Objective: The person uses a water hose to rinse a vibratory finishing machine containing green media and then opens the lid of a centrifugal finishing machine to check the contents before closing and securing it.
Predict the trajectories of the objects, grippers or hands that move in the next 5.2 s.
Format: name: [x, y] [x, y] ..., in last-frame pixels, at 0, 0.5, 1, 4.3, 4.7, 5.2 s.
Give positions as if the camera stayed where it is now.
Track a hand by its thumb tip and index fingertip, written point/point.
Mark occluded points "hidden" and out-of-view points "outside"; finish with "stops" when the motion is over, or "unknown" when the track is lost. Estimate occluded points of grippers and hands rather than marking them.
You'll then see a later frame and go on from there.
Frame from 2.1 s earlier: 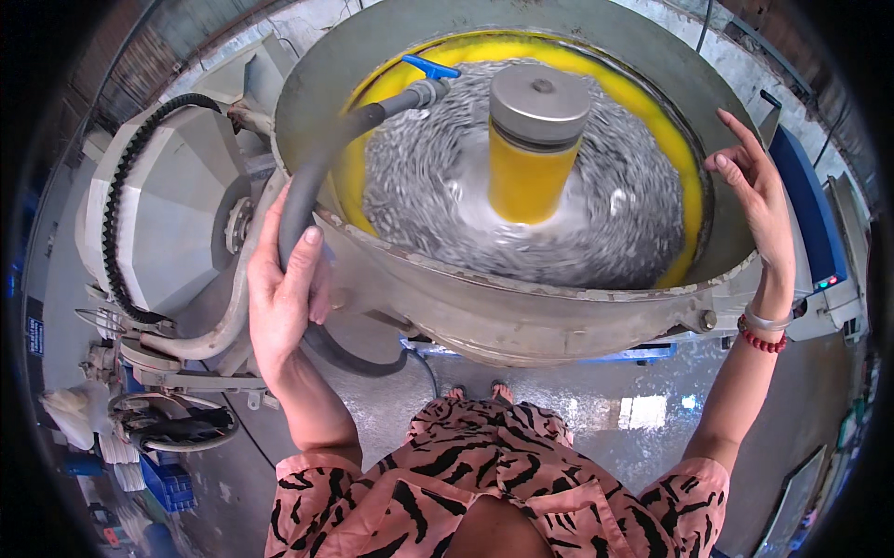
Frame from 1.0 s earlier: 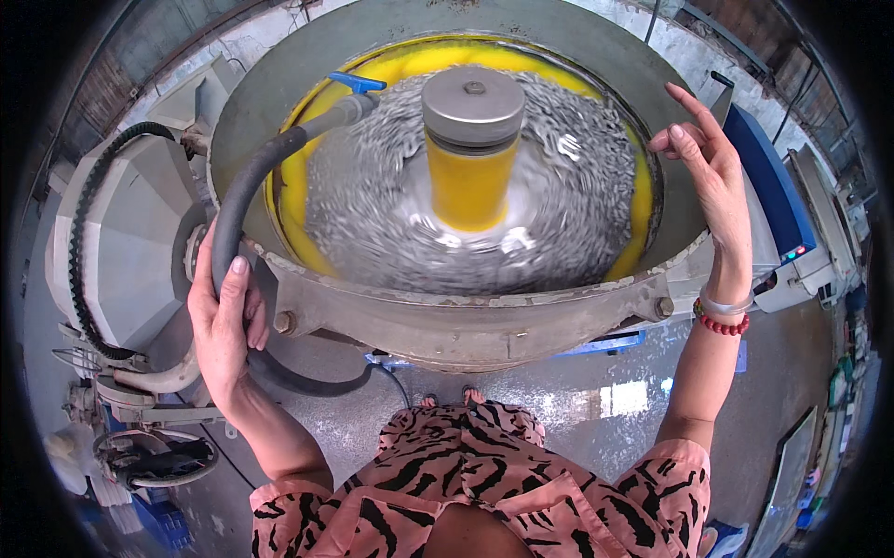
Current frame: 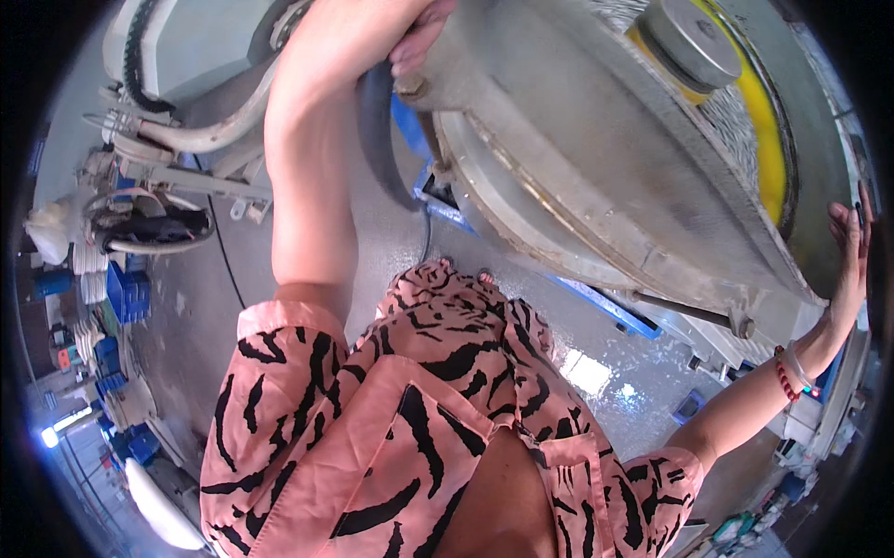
dark grey water hose with blue valve: [374, 105] outside outside outside outside outside
right hand: [852, 214]/[855, 189] [843, 210]/[848, 183] [847, 213]/[850, 185] [781, 231]/[786, 218] [752, 221]/[757, 207] [751, 164]/[755, 146]

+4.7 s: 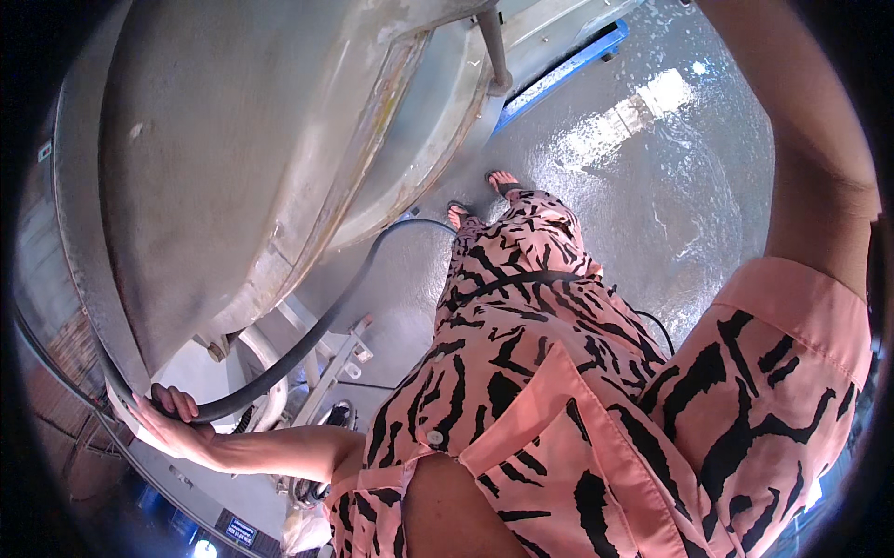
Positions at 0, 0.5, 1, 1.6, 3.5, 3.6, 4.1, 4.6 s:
dark grey water hose with blue valve: [175, 410] [139, 386] [138, 414] [166, 488] [129, 376] stops
left hand: [134, 392]/[147, 399] [134, 381]/[145, 385] [151, 435]/[134, 401] [203, 515]/[150, 464] [133, 375]/[113, 357] [134, 374]/[116, 357] stops
right hand: outside outside [107, 64]/[109, 47] [72, 223]/[73, 205] unknown

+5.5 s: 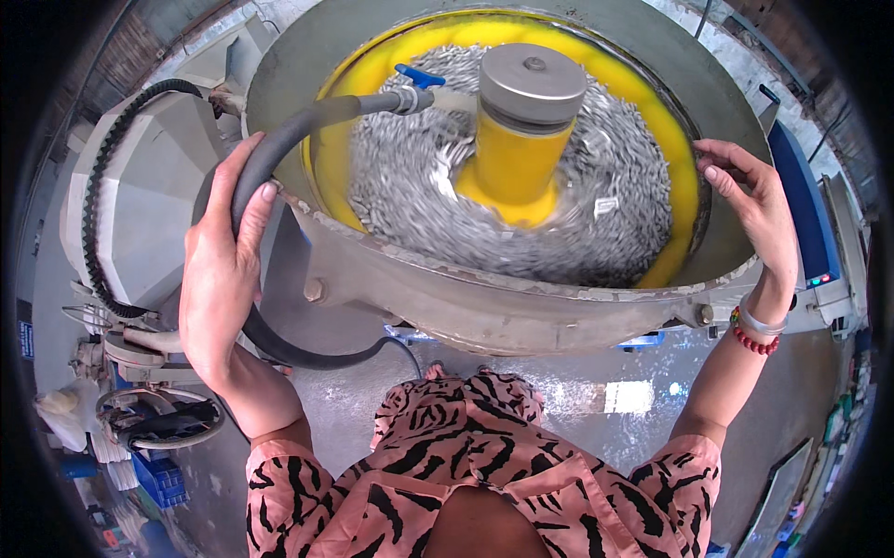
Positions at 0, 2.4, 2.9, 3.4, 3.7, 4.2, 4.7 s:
dark grey water hose with blue valve: [256, 170] [282, 363] [252, 311] [262, 175] [257, 182] stops
left hand: [268, 184]/[254, 151] [257, 174]/[238, 148] [262, 169]/[243, 131] [275, 195]/[257, 154] stops

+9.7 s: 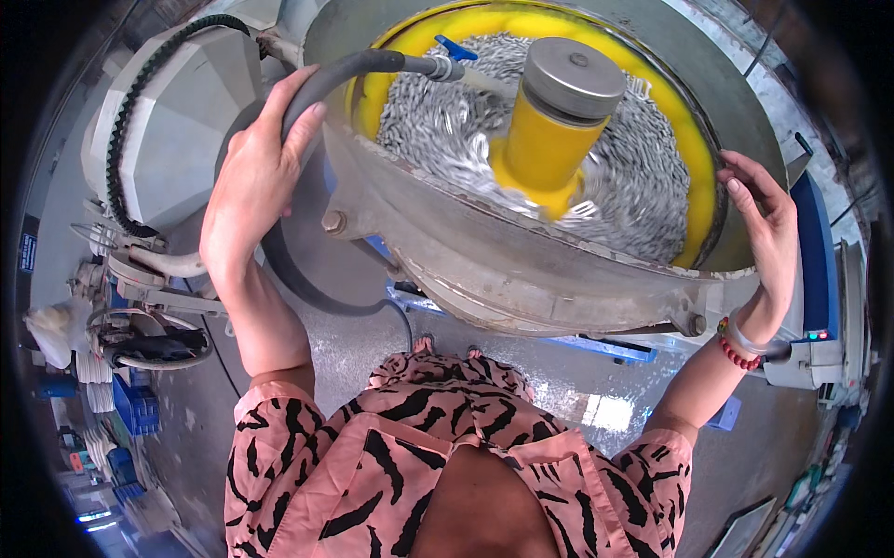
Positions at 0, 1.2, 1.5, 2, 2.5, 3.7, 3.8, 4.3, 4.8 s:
dark grey water hose with blue valve: [304, 98] [303, 102] [304, 100] [306, 100] [300, 106] [379, 106] [378, 116] [470, 262] [394, 330]
left hand: [320, 106]/[311, 82] [320, 109]/[313, 81] [319, 108]/[312, 82] [320, 117]/[311, 88] [316, 116]/[308, 84] [382, 160]/[358, 86] [392, 166]/[357, 82] [309, 263]/[353, 204] [361, 300]/[370, 301]
right hand: [729, 180]/[723, 158] [728, 182]/[724, 160] [729, 182]/[723, 158] [731, 185]/[727, 162] [730, 186]/[725, 162] [363, 84]/[414, 53] [353, 83]/[407, 67] [423, 71]/[454, 42] [340, 81]/[409, 48]

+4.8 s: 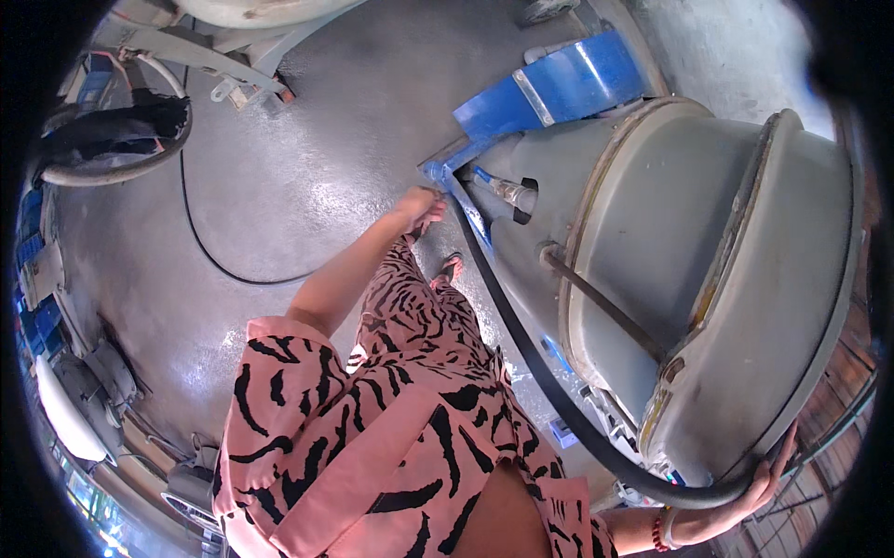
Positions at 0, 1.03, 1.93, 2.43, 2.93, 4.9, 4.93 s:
dark grey water hose with blue valve: [629, 474] [494, 306] [583, 492] [663, 475] [704, 396] [769, 428] [769, 429]
blue drain valve lever: [482, 174] [469, 192] [511, 155] hidden hidden hidden hidden
left hand: [441, 193]/[446, 199] [475, 190]/[470, 193] [509, 171]/[510, 166] [530, 243]/[521, 258] [648, 439]/[696, 387] [756, 446]/[756, 408] [756, 446]/[755, 409]
right hand: [777, 465]/[793, 421] [771, 491]/[782, 468] [758, 510]/[771, 483] [763, 445]/[761, 409] [766, 453]/[777, 398] [735, 441]/[742, 421] [736, 441]/[743, 421]

